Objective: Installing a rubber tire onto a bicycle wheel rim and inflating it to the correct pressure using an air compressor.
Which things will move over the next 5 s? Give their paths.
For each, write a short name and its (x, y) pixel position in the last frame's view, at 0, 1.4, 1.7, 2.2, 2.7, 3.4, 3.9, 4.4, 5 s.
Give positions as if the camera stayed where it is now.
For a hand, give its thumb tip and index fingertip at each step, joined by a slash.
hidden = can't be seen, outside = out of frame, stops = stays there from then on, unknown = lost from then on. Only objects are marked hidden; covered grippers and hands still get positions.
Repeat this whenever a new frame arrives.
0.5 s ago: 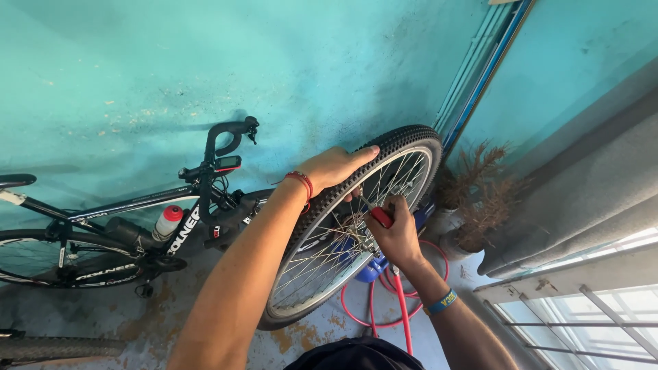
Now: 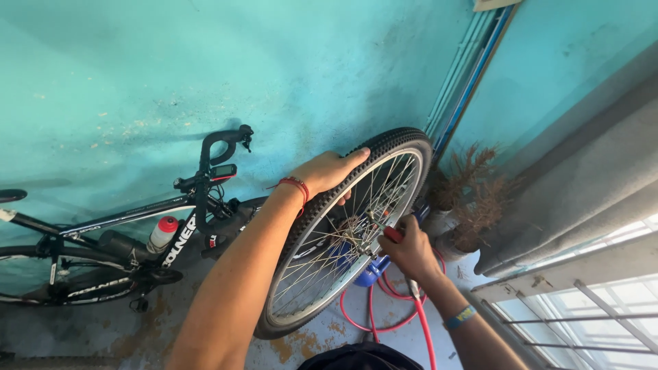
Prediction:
bicycle wheel with black knobby tire: (344, 234) (366, 230) (430, 177) (500, 79) (508, 78) (472, 126) (329, 276) outside outside
red air inflator gun with hose: (395, 236) (539, 93) outside outside outside outside hidden hidden hidden
left hand: (365, 151)/(348, 177) (415, 185)/(392, 197) (483, 139)/(434, 136) outside/(530, 22) outside/(543, 19) (523, 36)/(482, 70) (345, 210)/(320, 244) outside outside
right hand: (371, 241)/(393, 229) (509, 105)/(551, 107) outside outside outside (481, 98)/(469, 107) (325, 223)/(323, 219) outside outside

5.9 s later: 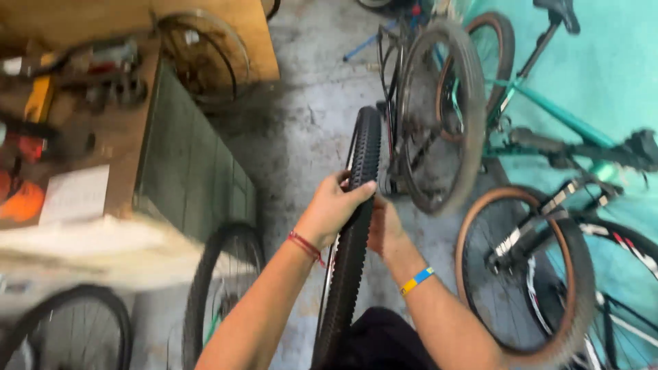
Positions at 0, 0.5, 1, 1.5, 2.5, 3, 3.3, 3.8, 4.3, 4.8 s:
bicycle wheel with black knobby tire: (352, 236) (315, 72) outside outside outside outside outside outside outside outside
left hand: (375, 185)/(359, 178) (320, 8)/(319, 21) outside outside outside outside outside outside outside outside
right hand: (365, 172)/(354, 183) (331, 38)/(312, 45) outside outside outside outside outside outside outside outside

